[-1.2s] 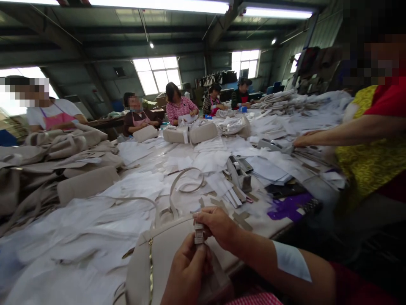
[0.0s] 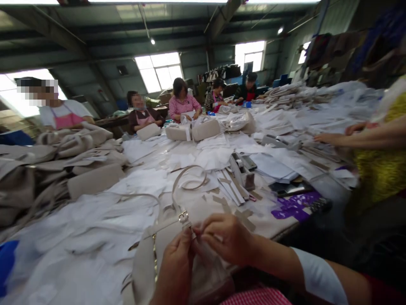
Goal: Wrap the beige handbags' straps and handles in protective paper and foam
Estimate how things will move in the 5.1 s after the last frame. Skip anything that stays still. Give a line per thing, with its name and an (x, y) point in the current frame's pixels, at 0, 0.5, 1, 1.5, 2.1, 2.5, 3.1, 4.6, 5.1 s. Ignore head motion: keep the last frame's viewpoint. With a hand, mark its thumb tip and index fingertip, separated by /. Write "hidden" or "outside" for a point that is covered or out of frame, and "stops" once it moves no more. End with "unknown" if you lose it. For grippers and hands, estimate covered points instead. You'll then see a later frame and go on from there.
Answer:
beige handbag with gold zipper: (168, 258) (177, 260) (181, 272) (171, 278) (168, 281) (165, 286) (163, 288) (164, 266) (171, 246)
white wrapping sheet: (202, 241) (203, 212) (200, 209) (193, 204) (197, 206) (197, 212) (196, 225) (212, 225) (210, 222)
left hand: (193, 229)/(200, 231) (197, 228)/(198, 219) (199, 217)/(191, 207) (195, 219)/(192, 219) (198, 229)/(190, 208) (188, 216)/(197, 210) (195, 220)/(204, 236) (211, 237)/(216, 245) (212, 231)/(213, 247)
right hand: (204, 234)/(202, 235) (197, 212)/(196, 221) (204, 205)/(206, 218) (190, 212)/(188, 212) (192, 206)/(195, 209) (193, 208)/(195, 212) (195, 217)/(201, 228) (214, 219)/(212, 229) (226, 173)/(229, 181)

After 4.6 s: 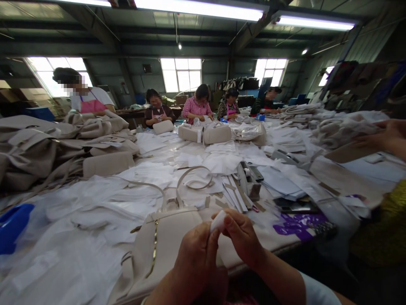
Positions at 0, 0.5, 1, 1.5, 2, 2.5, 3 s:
beige handbag with gold zipper: (170, 250) (177, 233) (178, 227) (177, 236) (176, 248) stops
white wrapping sheet: (218, 222) (216, 219) (218, 219) (217, 218) (230, 222) stops
left hand: (216, 232)/(220, 242) (217, 227)/(215, 243) (220, 226)/(217, 239) (217, 226)/(216, 238) (217, 239)/(224, 233) (221, 247)/(229, 226) (217, 245)/(223, 243)
right hand: (222, 216)/(217, 226) (236, 177)/(237, 186) (256, 170)/(256, 171) (255, 192)/(255, 196) (228, 226)/(234, 243) (229, 230)/(238, 243) (227, 231)/(234, 247)

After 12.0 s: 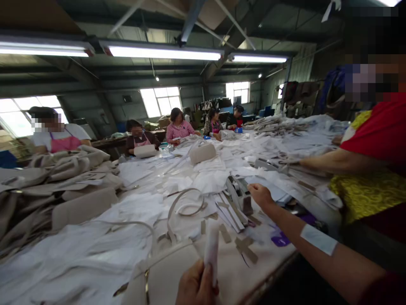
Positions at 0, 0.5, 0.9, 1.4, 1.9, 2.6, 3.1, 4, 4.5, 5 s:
beige handbag with gold zipper: (168, 278) (173, 290) (178, 302) (181, 292) outside outside outside (155, 302) (157, 283) (159, 279)
white wrapping sheet: (211, 246) (213, 246) (215, 247) (217, 244) (220, 240) (225, 241) (222, 244) (207, 248) (211, 254) (207, 246)

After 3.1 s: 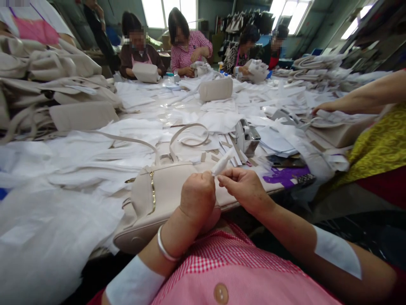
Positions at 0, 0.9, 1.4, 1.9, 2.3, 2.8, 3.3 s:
beige handbag with gold zipper: (168, 197) (156, 185) (158, 172) (159, 173) (178, 197) (171, 197) (173, 198)
white wrapping sheet: (221, 165) (208, 164) (211, 167) (207, 163) (220, 158) (209, 165) (209, 165)
right hand: (218, 176)/(220, 182) (208, 172)/(205, 177) (202, 185)/(201, 177) (209, 170)/(199, 168) (209, 160)/(211, 164) (165, 201)/(161, 202) (164, 204)/(159, 205)

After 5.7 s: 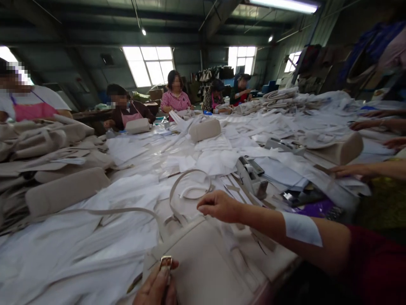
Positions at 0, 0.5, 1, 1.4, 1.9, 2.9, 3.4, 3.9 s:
white wrapping sheet: (219, 163) (219, 163) (219, 163) (185, 193) (144, 290) outside outside outside
right hand: (200, 211)/(198, 213) (231, 170)/(227, 168) (229, 154)/(231, 151) (197, 205)/(194, 203) (156, 290)/(156, 286) outside outside outside

